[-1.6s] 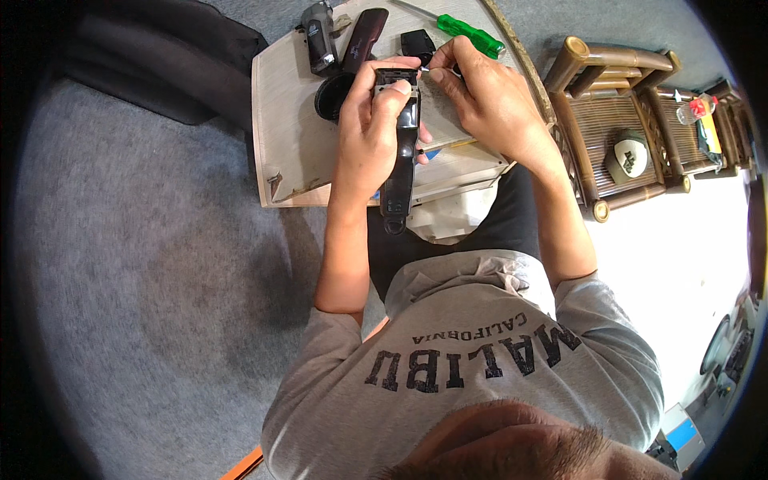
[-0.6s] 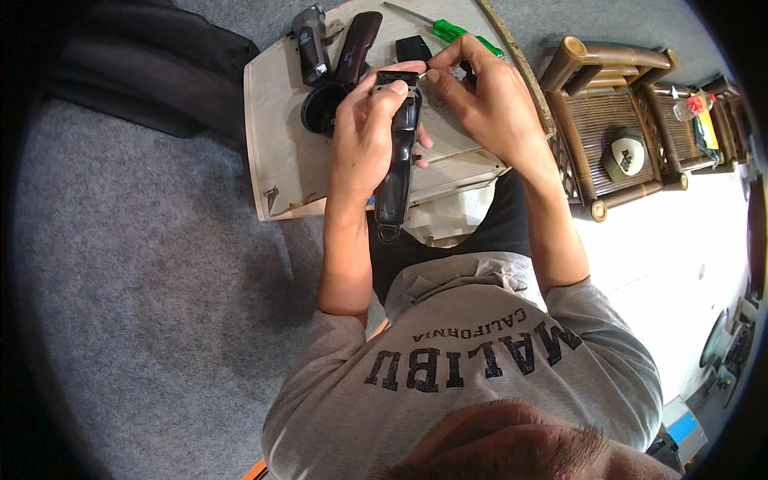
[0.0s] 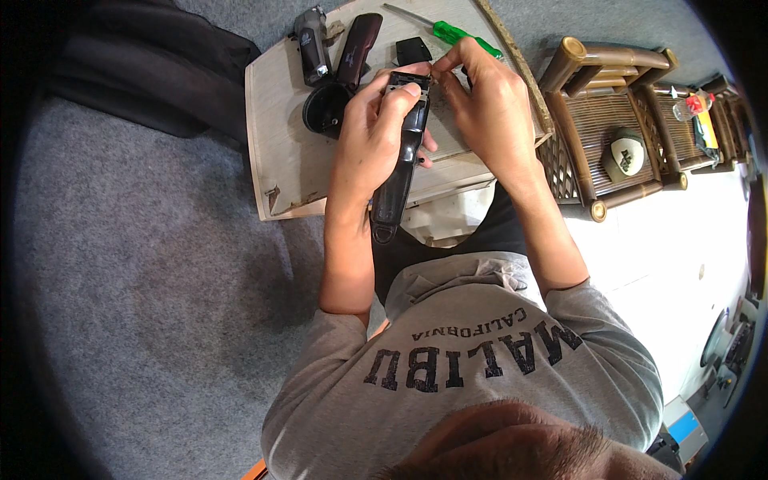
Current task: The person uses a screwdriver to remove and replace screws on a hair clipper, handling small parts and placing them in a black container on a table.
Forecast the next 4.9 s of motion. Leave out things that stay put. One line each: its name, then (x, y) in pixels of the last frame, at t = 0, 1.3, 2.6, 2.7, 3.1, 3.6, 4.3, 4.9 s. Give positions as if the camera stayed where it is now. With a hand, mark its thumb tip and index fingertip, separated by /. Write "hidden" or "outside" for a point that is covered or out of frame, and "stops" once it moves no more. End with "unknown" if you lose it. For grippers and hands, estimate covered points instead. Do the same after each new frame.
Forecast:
small metal clipper part: (433, 74) (437, 74) (429, 62) (428, 61) (428, 54) (426, 57) (419, 69) (419, 66)
left hand: (415, 86)/(430, 77) (419, 84)/(435, 78) (395, 81)/(414, 53) (395, 82)/(416, 56) (396, 66)/(415, 68) (429, 69)/(420, 61) (412, 67)/(417, 60) (410, 68)/(412, 60)
right hand: (445, 75)/(450, 69) (448, 73)/(448, 66) (440, 65)/(441, 54) (439, 66)/(438, 53) (434, 56)/(433, 40) (439, 63)/(437, 39) (433, 75)/(438, 49) (431, 70)/(438, 50)

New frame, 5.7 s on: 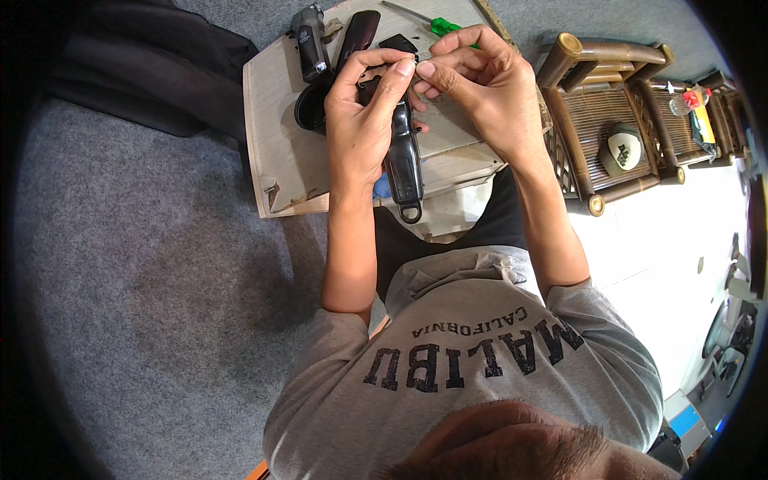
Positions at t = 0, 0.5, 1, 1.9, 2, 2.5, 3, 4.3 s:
small metal clipper part: (416, 64) (418, 67) (416, 64) (410, 64) (410, 64) (410, 68) (403, 69) (406, 75)
right hand: (425, 69)/(434, 52) (426, 70)/(431, 54) (427, 74)/(430, 51) (421, 77)/(422, 61) (421, 79)/(423, 64) (417, 81)/(423, 69) stops

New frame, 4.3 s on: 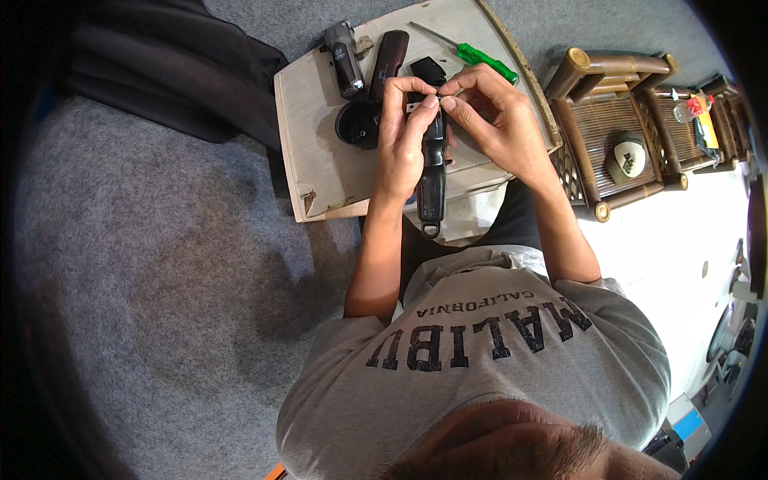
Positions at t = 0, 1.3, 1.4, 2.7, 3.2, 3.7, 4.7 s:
left hand: (432, 98)/(431, 93) (420, 99)/(425, 91) (419, 99)/(423, 90) (419, 107)/(422, 92) (430, 106)/(431, 102) stops
right hand: (446, 105)/(449, 95) (447, 111)/(451, 100) (448, 110)/(452, 100) (448, 119)/(450, 108) (448, 112)/(465, 117) (447, 109)/(462, 126) (444, 111)/(455, 128)

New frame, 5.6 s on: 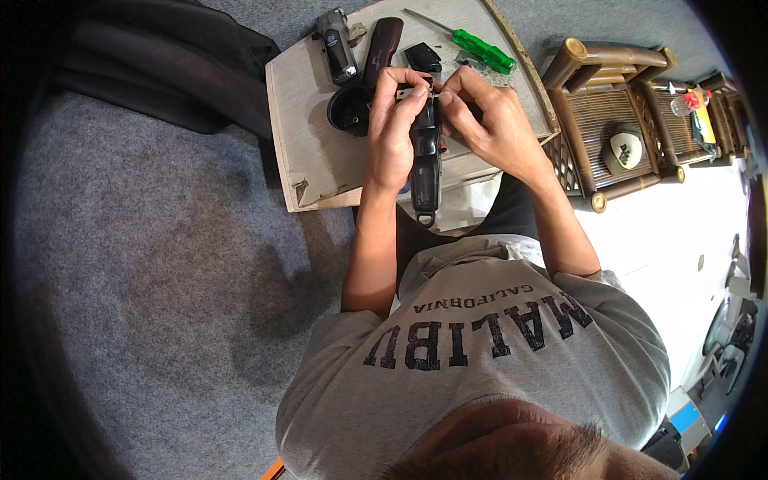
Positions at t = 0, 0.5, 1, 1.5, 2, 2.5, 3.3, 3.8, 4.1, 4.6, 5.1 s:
small black plastic lever: (467, 70) (467, 70) (467, 70) (467, 70) (467, 70) (467, 70) (467, 70) (450, 78) (444, 70) (449, 81) (444, 83)
left hand: (417, 90)/(423, 85) (410, 86)/(418, 82) (412, 85)/(420, 81) (412, 87)/(418, 83) (409, 85)/(416, 81) (421, 83)/(431, 80) (435, 88)/(435, 84) unknown
right hand: (444, 100)/(452, 103) (440, 103)/(443, 98) (440, 101)/(442, 95) (436, 102)/(443, 95) (439, 103)/(443, 97) (467, 80)/(454, 76) (473, 74)/(488, 70) (471, 82)/(481, 75) (465, 82)/(471, 78) (467, 77)/(450, 78) (455, 92)/(452, 80)

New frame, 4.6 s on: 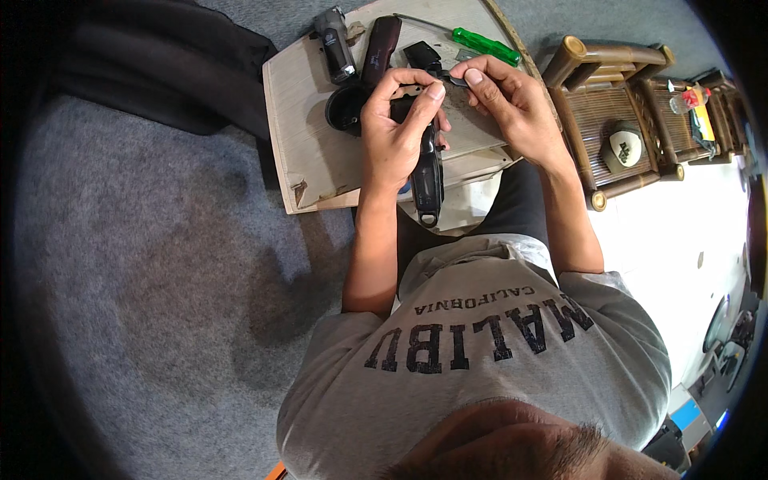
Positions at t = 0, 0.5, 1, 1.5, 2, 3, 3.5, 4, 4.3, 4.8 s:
small metal clipper part: (440, 84) (443, 88) (447, 93) (450, 97) (446, 101) (452, 93) (452, 95) (452, 90) (455, 91) (459, 92)
right hand: (469, 75)/(452, 77) (458, 90)/(454, 78) (459, 97)/(453, 78) (465, 96)/(458, 88) (449, 111)/(456, 92) (460, 102)/(456, 98) (456, 105)/(459, 95) (459, 102)/(461, 95) (459, 104)/(459, 98) (465, 100)/(463, 97)

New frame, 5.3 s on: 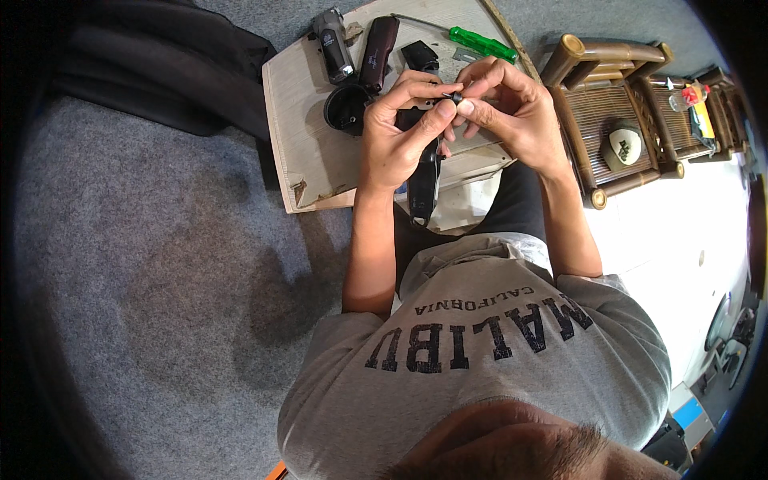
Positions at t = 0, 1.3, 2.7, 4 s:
small metal clipper part: (457, 101) (440, 109) stops
small black plastic lever: (454, 96) (443, 127) stops
left hand: (451, 107)/(456, 92) (394, 94)/(410, 68) (421, 98)/(416, 70) (421, 94)/(418, 73)
right hand: (463, 109)/(465, 98) (448, 118)/(445, 116) (450, 115)/(453, 116) (450, 115)/(455, 110)

